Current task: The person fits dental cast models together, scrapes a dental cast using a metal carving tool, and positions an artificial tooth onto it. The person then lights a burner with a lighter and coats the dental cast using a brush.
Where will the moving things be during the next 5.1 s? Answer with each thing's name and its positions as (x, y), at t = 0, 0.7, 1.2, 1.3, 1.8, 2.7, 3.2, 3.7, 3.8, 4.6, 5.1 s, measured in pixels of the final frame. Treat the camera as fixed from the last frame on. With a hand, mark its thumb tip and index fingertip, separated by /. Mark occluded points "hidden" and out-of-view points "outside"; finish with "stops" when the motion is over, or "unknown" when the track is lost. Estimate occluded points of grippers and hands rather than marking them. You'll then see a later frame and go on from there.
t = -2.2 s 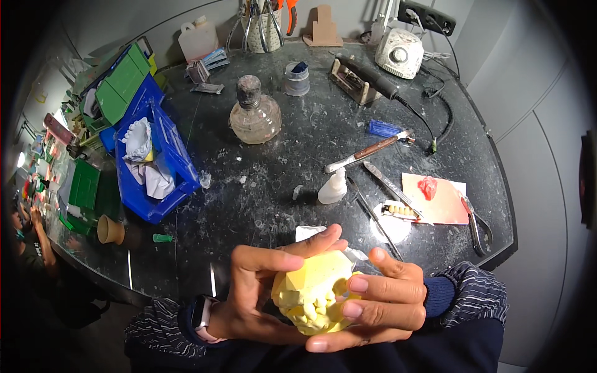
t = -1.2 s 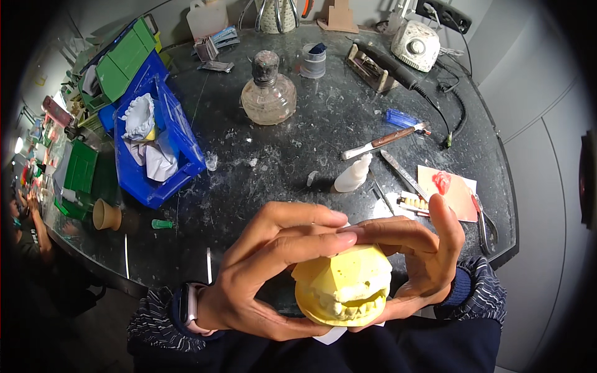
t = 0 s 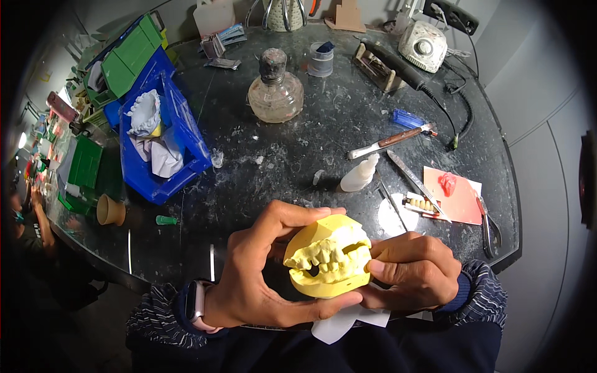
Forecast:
yellow dental cast: (327, 256) (331, 257) (332, 256) (329, 255) (340, 278) (296, 226) (230, 167) (275, 185) (300, 216) (349, 263) (352, 265)
crumpled white tissue: (341, 322) (341, 322) (341, 322) (341, 322) (341, 322) (341, 322) (369, 292) (369, 73) stops
card of artificial teeth: (421, 204) (421, 204) (421, 204) (421, 204) (421, 204) (421, 204) (421, 204) (421, 204) (421, 204) (411, 203) (405, 203)
left hand: (347, 300)/(322, 214) (347, 298)/(319, 222) (342, 305)/(342, 213) (345, 306)/(334, 204) (334, 315)/(352, 232) (314, 279)/(279, 160) (254, 184)/(217, 122) (288, 212)/(260, 134) (313, 254)/(288, 165) (347, 300)/(360, 227) (355, 300)/(366, 228)
right hand: (351, 281)/(363, 259) (346, 275)/(363, 249) (353, 265)/(364, 238) (354, 271)/(359, 250) (353, 297)/(359, 219) (360, 296)/(364, 231) (406, 292)/(389, 289) (451, 150)/(452, 135) (435, 200)/(437, 185) (418, 215)/(421, 205) (419, 212)/(420, 201)

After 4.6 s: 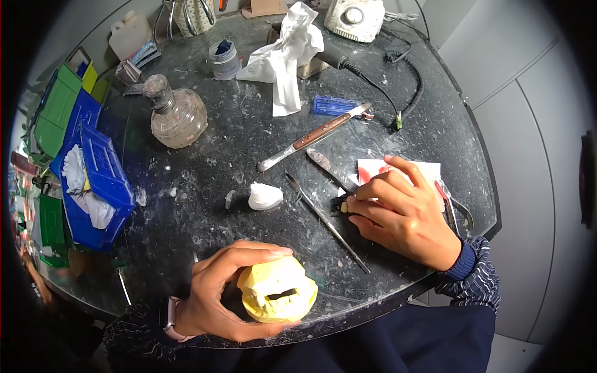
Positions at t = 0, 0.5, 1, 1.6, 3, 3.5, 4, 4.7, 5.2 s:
yellow dental cast: (277, 290) (279, 293) (280, 294) (277, 297) (277, 305) stops
single artificial tooth: (344, 207) (347, 207) (350, 204) hidden (282, 312) (279, 311) (280, 310) (268, 300) (278, 299)
left hand: (288, 322)/(278, 254) (295, 323)/(283, 256) (298, 323)/(283, 258) (297, 318)/(286, 261) (301, 331)/(288, 267) (302, 328)/(287, 265) (302, 327)/(286, 264) (297, 339)/(288, 271) (298, 335)/(291, 273)
right hand: (361, 218)/(362, 208) (363, 213)/(360, 203) (365, 203)/(362, 195) (325, 287)/(328, 292) (295, 320)/(287, 298) (295, 311)/(286, 297) (298, 304)/(287, 295) (289, 306)/(283, 281) (289, 303)/(277, 284)

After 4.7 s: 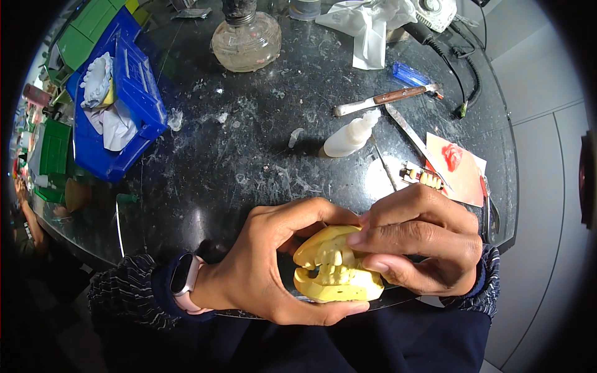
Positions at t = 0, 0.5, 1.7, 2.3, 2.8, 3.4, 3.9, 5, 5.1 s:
yellow dental cast: (336, 266) (335, 265) (336, 266) (338, 273) (343, 277) (334, 268) (335, 269) (289, 193) (261, 159)
single artificial tooth: (337, 258) (346, 258) (352, 252) (349, 258) (340, 276) (341, 273) (343, 273) (372, 195) (374, 191)
left hand: (350, 309)/(355, 228) (354, 306)/(356, 230) (353, 306)/(358, 234) (353, 315)/(360, 242) (343, 315)/(365, 236) (345, 298)/(366, 224) (345, 303)/(367, 225) (322, 231)/(278, 128) (307, 199)/(247, 97)
right hand: (362, 267)/(360, 236) (357, 264)/(352, 239) (378, 247)/(357, 228) (362, 273)/(356, 245) (392, 270)/(396, 243) (351, 283)/(383, 226) (350, 284)/(407, 214) (381, 200)/(377, 171) (398, 183)/(396, 165)

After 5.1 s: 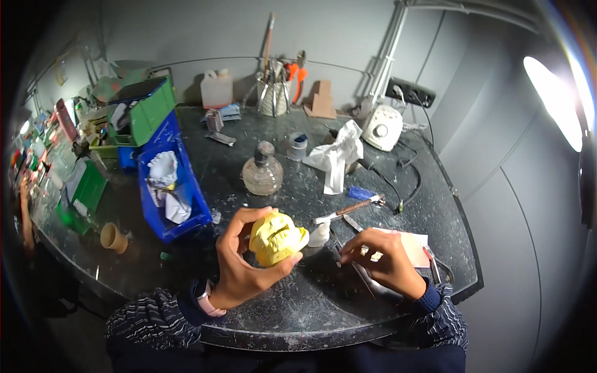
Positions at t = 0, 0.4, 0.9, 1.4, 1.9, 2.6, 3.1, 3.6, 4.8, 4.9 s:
yellow dental cast: (277, 239) (272, 239) (287, 255) (290, 258) (287, 257) (290, 257) (288, 256) (276, 252) stops
long wooden-handled brush: (268, 51) (268, 51) (282, 49) (219, 77) (221, 146) (244, 66) (249, 68) (261, 55) (329, 45) (302, 62)
translucent plastic jug with pink liquid: (216, 90) (216, 90) (216, 90) (216, 90) (216, 90) (223, 88) (230, 89) (246, 97) (247, 127) (247, 127)
left hand: (298, 259)/(273, 211) (291, 256)/(274, 214) (301, 268)/(288, 233) (298, 263)/(293, 242) (300, 265)/(285, 233) (303, 268)/(288, 236) (302, 266)/(286, 235) (296, 265)/(280, 232) stops
right hand: (351, 256)/(346, 245) (354, 121)/(349, 113) (278, 41)/(276, 37) outside (207, 140)/(228, 136) (224, 80)/(233, 65) (225, 79)/(242, 73) (251, 80)/(263, 65) (317, 67)/(316, 66) (292, 86)/(294, 80)

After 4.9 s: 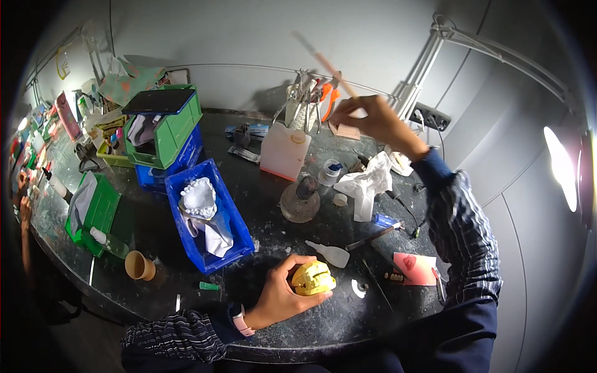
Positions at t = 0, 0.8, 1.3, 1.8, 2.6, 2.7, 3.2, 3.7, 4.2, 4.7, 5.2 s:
crumpled white tissue: (366, 185) (366, 185) (366, 185) (366, 185) (366, 185) (366, 185) (366, 185) (394, 160) (257, 198) (255, 208) (255, 208)
long wooden-handled brush: (353, 95) (424, 76) (352, 85) (321, 87) (309, 107) stops
glass alcohol burner: (299, 203) (299, 203) (299, 203) (299, 203) (301, 205) (303, 207) (310, 212) stops
blue plastic bin with white dental cast: (208, 215) (208, 215) (208, 215) (208, 215) (208, 215) (208, 215) (208, 215) (208, 215) (208, 215) (209, 222) (185, 238)
right hand: (339, 118)/(338, 109) (422, 63)/(413, 43) (357, 68)/(348, 82) (334, 52)/(332, 69) (310, 190)/(310, 172) (315, 190)/(313, 175) (364, 191)/(351, 165) (397, 134)/(382, 131) (248, 176)/(246, 158) (229, 206)/(241, 193) (258, 167)/(262, 161)

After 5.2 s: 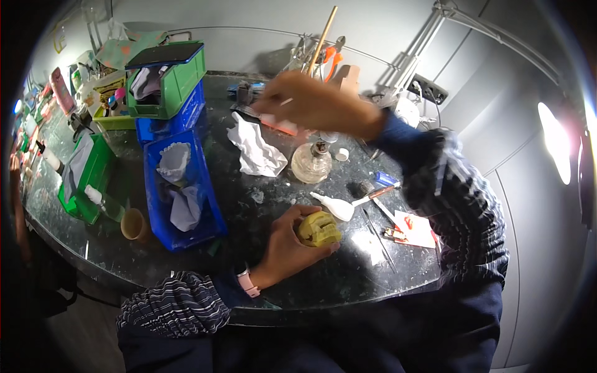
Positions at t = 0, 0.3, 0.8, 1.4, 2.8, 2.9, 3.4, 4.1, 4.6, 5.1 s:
yellow dental cast: (319, 229) (311, 230) stops
long wooden-handled brush: (316, 54) (316, 54) (316, 54) (316, 54) (316, 54) (316, 54) (316, 54) (289, 55) (298, 53) (352, 50)
blue lighter: (387, 180) (387, 180) (378, 174) (368, 168) (335, 145) (334, 146) (363, 159) (365, 173) stops
right hand: (253, 117)/(256, 112) (362, 162)/(369, 157) (375, 178)/(373, 166) (368, 174)/(374, 165) (326, 146)/(340, 138) (325, 147)/(341, 139) (365, 147)/(365, 139) (293, 57)/(290, 59) (294, 56)/(295, 54) (350, 42)/(354, 42)

